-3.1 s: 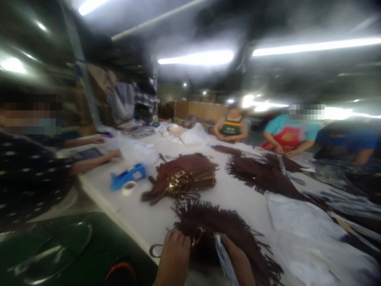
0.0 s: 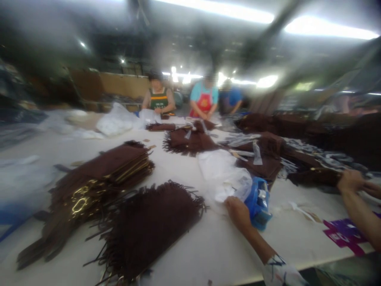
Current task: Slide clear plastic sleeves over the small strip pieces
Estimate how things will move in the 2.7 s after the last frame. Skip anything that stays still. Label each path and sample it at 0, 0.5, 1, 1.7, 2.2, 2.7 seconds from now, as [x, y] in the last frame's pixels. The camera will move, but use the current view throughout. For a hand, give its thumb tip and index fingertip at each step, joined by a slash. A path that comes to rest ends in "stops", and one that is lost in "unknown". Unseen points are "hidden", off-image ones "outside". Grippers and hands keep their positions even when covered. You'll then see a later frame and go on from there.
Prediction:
clear plastic sleeve: hidden [226, 198] [211, 216] outside outside outside
right hand: [226, 203]/[227, 206] [229, 201]/[229, 205] [211, 225]/[218, 231] outside unknown

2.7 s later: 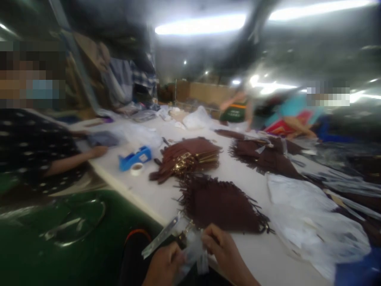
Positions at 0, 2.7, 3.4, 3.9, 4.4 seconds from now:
clear plastic sleeve: [194, 248] outside outside stops
left hand: [189, 257]/[181, 270] outside [161, 279]/outside [154, 284]/outside [152, 282]/outside
right hand: [205, 237]/[208, 246] [170, 256]/[175, 275] [171, 263]/[172, 277] [171, 281]/[169, 282] [171, 285]/[165, 276]

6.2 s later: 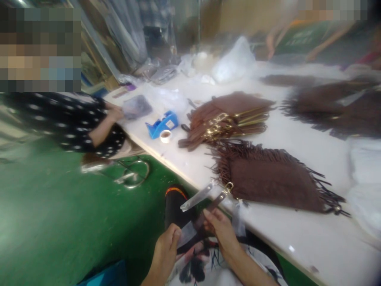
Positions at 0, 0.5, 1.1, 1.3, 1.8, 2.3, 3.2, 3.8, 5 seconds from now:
clear plastic sleeve: [187, 234] [190, 231] [198, 229] [201, 227] [205, 224] [202, 227] [213, 227] [213, 218] [234, 206]
brown wrist strap with gold clasp: [210, 209] [210, 208] [212, 210] [212, 209] [215, 210] [212, 214] [221, 217] [220, 214] hidden
left hand: [179, 229]/[180, 240] [182, 230]/[184, 238] [191, 225]/[195, 231] [197, 227]/[200, 228] [205, 225]/[207, 228] [200, 225]/[203, 225] [214, 214]/[213, 228] [212, 209]/[215, 221] [226, 198]/[230, 203]
right hand: [205, 211]/[206, 214] [205, 210]/[205, 214] [209, 210]/[204, 214] [209, 211]/[205, 216] [209, 215]/[209, 224] [234, 213]/[229, 198] [241, 210]/[232, 198] [236, 204]/[235, 206] [245, 206]/[237, 198]

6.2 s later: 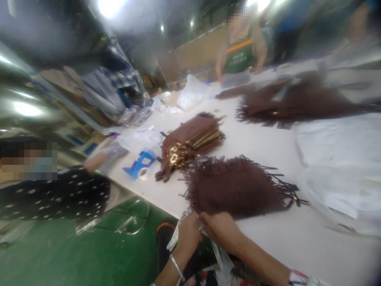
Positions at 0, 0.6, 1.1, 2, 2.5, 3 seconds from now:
clear plastic sleeve: [201, 227] [200, 236] [187, 266] [186, 260] [190, 245] [194, 234]
brown wrist strap with gold clasp: hidden hidden hidden [187, 257] [190, 246] [194, 236]
right hand: [207, 225]/[204, 220] [205, 221]/[204, 217] [203, 218]/[204, 219] [202, 230]/[199, 228] [199, 230]/[201, 234] [198, 230]/[200, 232]

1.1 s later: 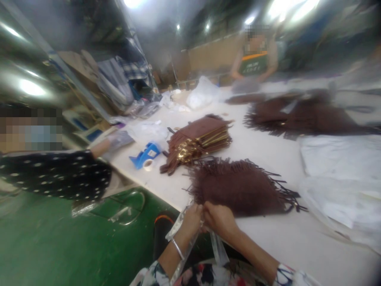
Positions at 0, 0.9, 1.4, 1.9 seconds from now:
clear plastic sleeve: [189, 253] [189, 248] [193, 235] [198, 225]
brown wrist strap with gold clasp: hidden [190, 244] [193, 235] [197, 227]
left hand: [202, 204]/[205, 213] [198, 220]/[197, 222] [199, 219]/[199, 225] [201, 227]/[203, 226]
right hand: [208, 212]/[208, 212] [207, 221]/[203, 220] [203, 222]/[204, 226] [202, 221]/[203, 224]

